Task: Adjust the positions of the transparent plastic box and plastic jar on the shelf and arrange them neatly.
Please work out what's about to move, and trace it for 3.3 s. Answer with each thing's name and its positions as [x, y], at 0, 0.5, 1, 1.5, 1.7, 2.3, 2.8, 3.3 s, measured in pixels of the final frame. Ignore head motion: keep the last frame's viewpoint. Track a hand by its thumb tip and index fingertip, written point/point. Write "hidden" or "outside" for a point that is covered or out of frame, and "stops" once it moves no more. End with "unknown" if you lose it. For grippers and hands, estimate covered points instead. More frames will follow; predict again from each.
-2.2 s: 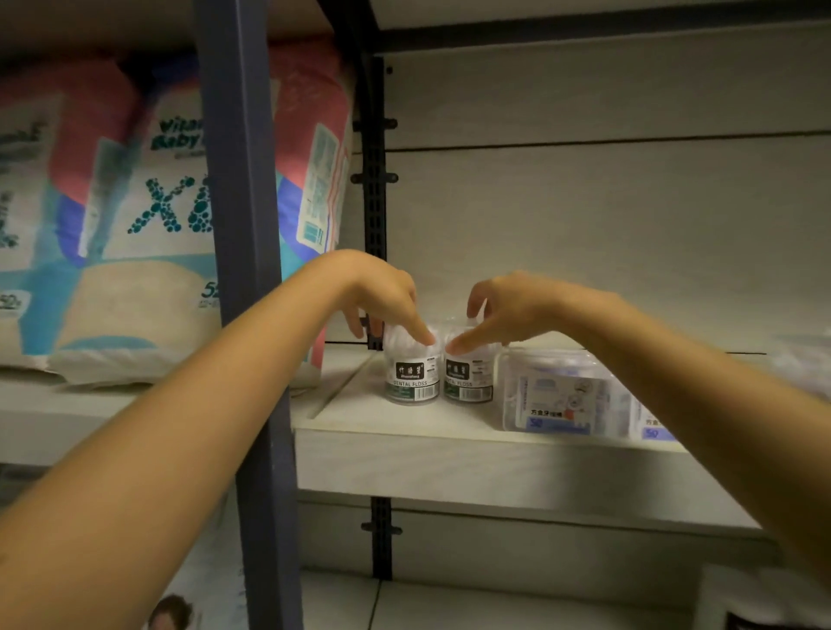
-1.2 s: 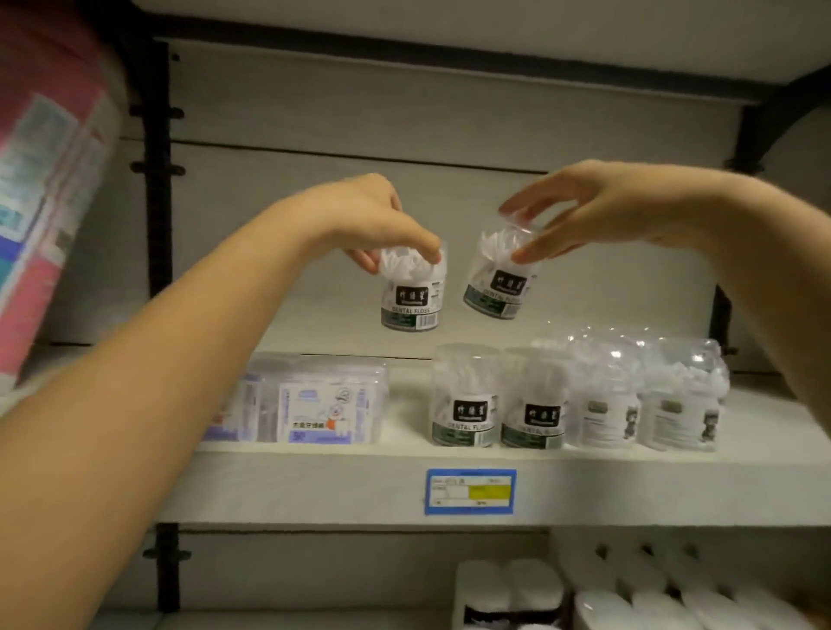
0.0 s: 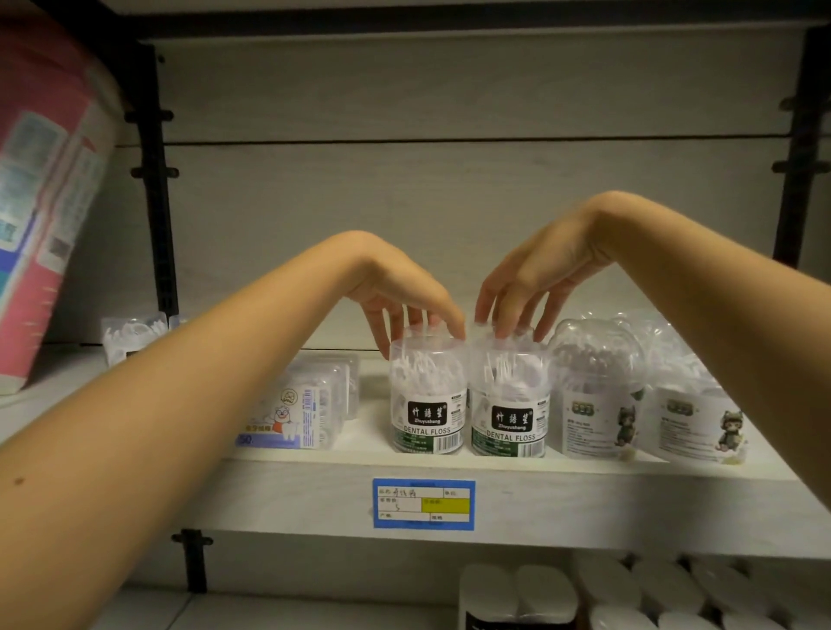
clear dental floss jar with black label: [426, 340] hidden hidden hidden hidden [371, 373] hidden hidden
clear dental floss jar with black label: [134, 340] [134, 340] [134, 340] [133, 354] [135, 355] [240, 225] [401, 256] [426, 313]
clear dental floss jar with black label: [204, 349] [204, 349] [204, 349] [205, 352] [206, 353] [350, 227] [500, 253] [491, 312]
left hand: [459, 339]/[441, 342] [450, 299]/[428, 300] [104, 280]/[128, 278] [152, 326]/[144, 323] [149, 334]/[149, 323] [254, 184]/[272, 156] [417, 230]/[409, 208] [442, 297]/[434, 288]
right hand: [498, 336]/[477, 328] [472, 312]/[461, 303] [221, 274]/[213, 266] [175, 327]/[211, 311] [167, 332]/[208, 307] [320, 183]/[359, 171] [487, 228]/[506, 226] [476, 296]/[490, 290]

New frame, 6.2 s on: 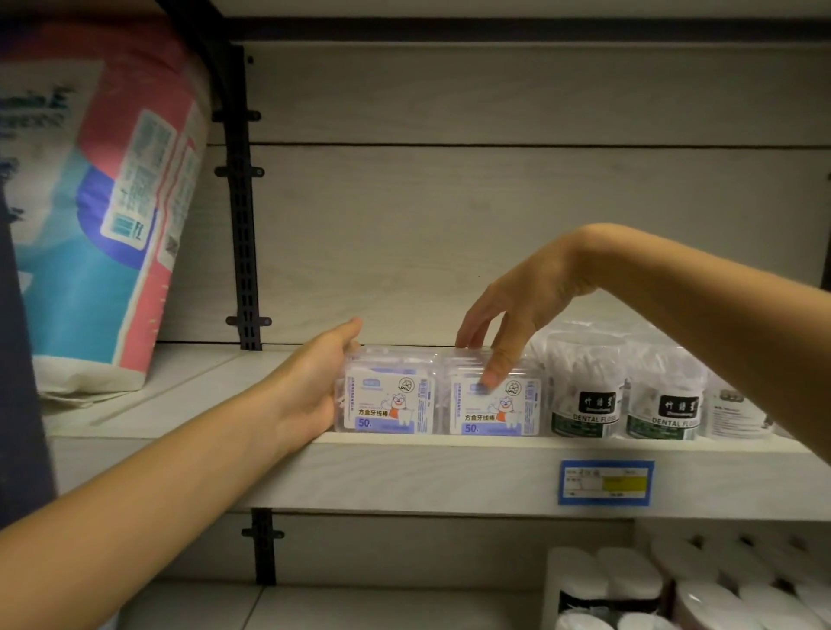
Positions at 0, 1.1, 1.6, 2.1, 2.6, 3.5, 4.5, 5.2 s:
clear plastic box with purple label: [387, 396] [417, 395] stops
domed clear jar with cartoon label: [740, 405] [740, 405] [729, 382] [728, 380] [734, 381] [735, 390] stops
domed clear jar with cartoon label: [824, 387] [824, 387] [800, 382] outside outside outside stops
left hand: [363, 320]/[385, 353] outside/[784, 271] [797, 348]/[742, 310] [793, 346]/[740, 313] [798, 351]/[750, 317] [689, 323]/[680, 308] [631, 357]/[588, 330] [592, 278]/[571, 280]
right hand: [484, 394]/[463, 351] outside/[780, 317] [788, 289]/[743, 334] outside/[803, 302] outside/[800, 306] [753, 315]/[709, 305] [667, 369]/[616, 330] [661, 274]/[621, 264]

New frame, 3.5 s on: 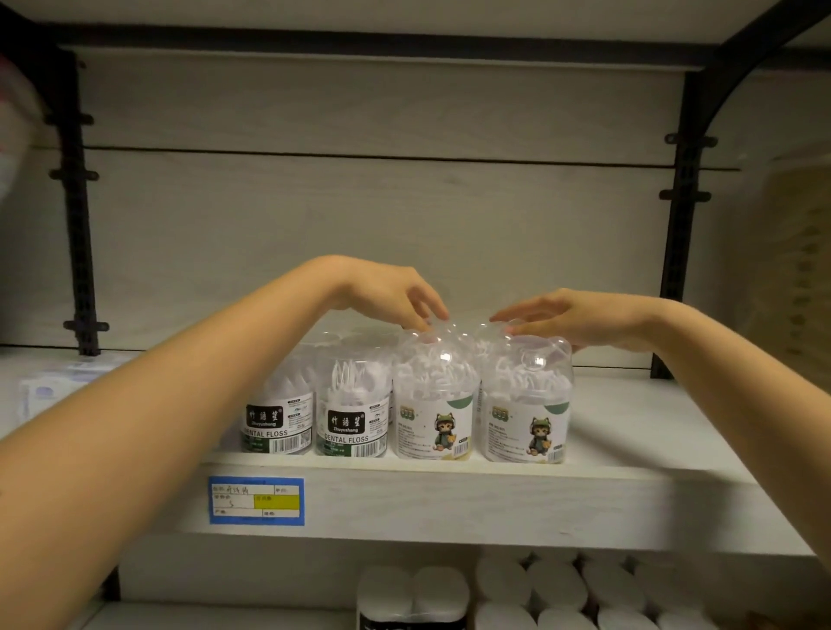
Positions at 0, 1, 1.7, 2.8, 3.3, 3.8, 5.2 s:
clear plastic box with purple label: [55, 394] [55, 394] [55, 394] [55, 394] [55, 394] [55, 394] [29, 411]
left hand: [439, 338]/[454, 322] [263, 370]/[305, 342] [290, 290]/[309, 292] [318, 329]/[336, 327] [321, 334]/[339, 331] [47, 302]/[72, 288] [8, 405]/[155, 354]
right hand: [504, 330]/[485, 320] [315, 384]/[319, 343] [351, 287]/[351, 276] [339, 332]/[340, 327] [356, 334]/[360, 333] [135, 376]/[192, 329] [171, 401]/[210, 360]

